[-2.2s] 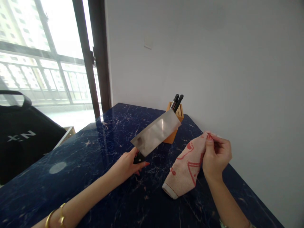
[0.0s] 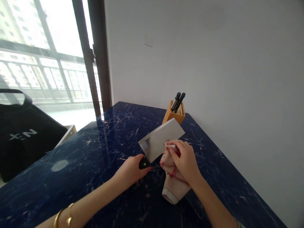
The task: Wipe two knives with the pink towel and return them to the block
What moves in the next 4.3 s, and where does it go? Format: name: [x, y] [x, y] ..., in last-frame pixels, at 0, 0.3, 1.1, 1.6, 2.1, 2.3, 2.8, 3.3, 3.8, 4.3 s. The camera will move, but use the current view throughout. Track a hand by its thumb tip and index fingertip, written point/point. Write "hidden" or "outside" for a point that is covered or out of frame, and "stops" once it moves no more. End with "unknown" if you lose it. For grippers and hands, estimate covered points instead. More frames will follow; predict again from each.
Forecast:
steel cleaver with black handle: [160, 140] [161, 142] [163, 148] [164, 145] [165, 144] [163, 150] [162, 150] [163, 147] [166, 145] [167, 145]
pink patterned towel: [174, 178] [172, 181] [177, 173] [172, 181] [170, 186] [173, 180] [172, 181] [171, 184] [170, 187] [170, 188]
left hand: [150, 167]/[145, 168] [150, 169]/[145, 168] [151, 172]/[146, 170] [150, 172]/[145, 170] [150, 172]/[146, 171] [151, 173]/[146, 170] [150, 174]/[146, 171] stops
right hand: [170, 149]/[167, 146] [163, 154]/[161, 151] [181, 142]/[180, 139] [164, 152]/[162, 149] [159, 155]/[157, 153] [169, 147]/[168, 144] [166, 150]/[164, 147] [164, 151]/[162, 148] [159, 154]/[157, 151] [160, 154]/[158, 151]

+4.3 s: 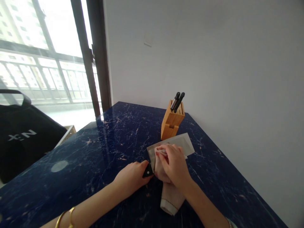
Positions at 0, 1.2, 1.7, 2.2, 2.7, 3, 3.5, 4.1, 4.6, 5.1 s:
steel cleaver with black handle: [167, 144] [163, 155] [162, 155] [170, 146] [171, 145] [170, 145] [172, 145] [174, 145] [173, 145] [171, 146]
pink patterned towel: [171, 187] [172, 188] [171, 188] [169, 193] [167, 195] [169, 193] [169, 194] [168, 196] [169, 193] [171, 191]
right hand: [160, 153]/[158, 151] [169, 145]/[167, 142] [170, 145]/[169, 141] [159, 153]/[158, 150] [156, 155]/[153, 153] [159, 151]/[157, 149] [160, 152]/[158, 150] [156, 154]/[154, 152] [159, 152]/[157, 148] [163, 152]/[161, 146]

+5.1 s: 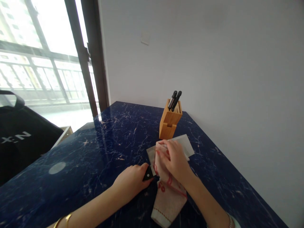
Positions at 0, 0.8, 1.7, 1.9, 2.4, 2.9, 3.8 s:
steel cleaver with black handle: [169, 145] [161, 151] [163, 155] [167, 143] [166, 145] [164, 142] [164, 142]
pink patterned towel: [169, 189] [172, 184] [176, 179] [171, 189] [168, 196] stops
left hand: [150, 178]/[146, 174] [150, 177]/[145, 174] [151, 177]/[146, 174] [149, 176]/[146, 173] [147, 178]/[147, 173] [148, 172]/[146, 171] [147, 169]/[144, 167]
right hand: [161, 151]/[159, 145] [168, 147]/[166, 142] [175, 142]/[174, 137] [156, 153]/[153, 149] [151, 160]/[147, 160] [154, 161]/[150, 160] [154, 164]/[152, 164]

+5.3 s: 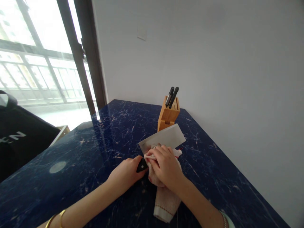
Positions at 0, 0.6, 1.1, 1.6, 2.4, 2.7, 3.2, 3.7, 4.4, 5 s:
steel cleaver with black handle: [161, 140] [158, 139] [158, 144] [158, 145] [159, 147] [158, 147] [158, 143] [162, 140] [160, 150] [165, 139]
pink patterned towel: [166, 193] [169, 189] [170, 184] [170, 183] [173, 175] [172, 176] [173, 177] [167, 192] [175, 176] [169, 189]
right hand: [151, 159]/[149, 158] [161, 149]/[159, 147] [168, 143]/[166, 142] [167, 142]/[166, 139] [178, 138]/[177, 133] [174, 139]/[172, 135] [180, 139]/[178, 135] [154, 158]/[150, 158] [178, 137]/[175, 133] [152, 155]/[149, 153]

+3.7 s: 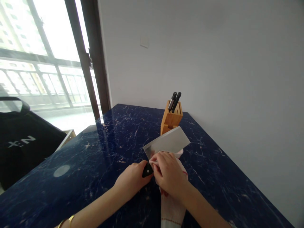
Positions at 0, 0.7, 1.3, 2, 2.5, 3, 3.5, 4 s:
steel cleaver with black handle: [165, 144] [163, 155] [168, 144] [157, 137] [161, 137] [161, 136] [163, 139] [161, 136]
pink patterned towel: [171, 199] [179, 183] [173, 196] [171, 198] [169, 200] stops
left hand: [150, 172]/[148, 172] [152, 178]/[147, 174] [149, 177]/[148, 175] [147, 166]/[146, 168] stops
right hand: [157, 163]/[154, 163] [181, 141]/[178, 137] [155, 160]/[152, 158] [152, 161]/[149, 161] [150, 160]/[147, 159] [151, 160]/[148, 158] [151, 161]/[147, 159] [152, 161]/[149, 160]

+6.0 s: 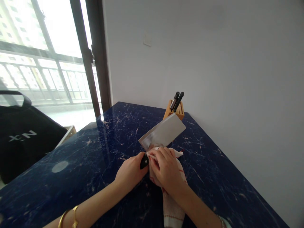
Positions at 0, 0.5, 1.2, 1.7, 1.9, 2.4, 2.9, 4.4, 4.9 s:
steel cleaver with black handle: [161, 134] [156, 132] [165, 137] [170, 129] [156, 136] [153, 129] [150, 133] [155, 134] [156, 133]
pink patterned towel: [170, 196] [171, 194] [170, 194] [171, 191] [171, 191] [171, 188] [171, 187] [170, 181] [170, 180]
left hand: [146, 163]/[146, 162] [149, 160]/[146, 161] [150, 166]/[149, 164] [150, 163]/[148, 161] [150, 159]/[150, 160] [145, 150]/[146, 161] [144, 149]/[146, 156] [152, 159]/[151, 164] [152, 159]/[151, 161]
right hand: [152, 158]/[149, 156] [155, 158]/[152, 155] [158, 151]/[157, 155] [157, 154]/[158, 147] [156, 158]/[154, 147] [163, 153]/[161, 151] [164, 151]/[163, 148] [152, 148]/[152, 150] [153, 147]/[152, 149]

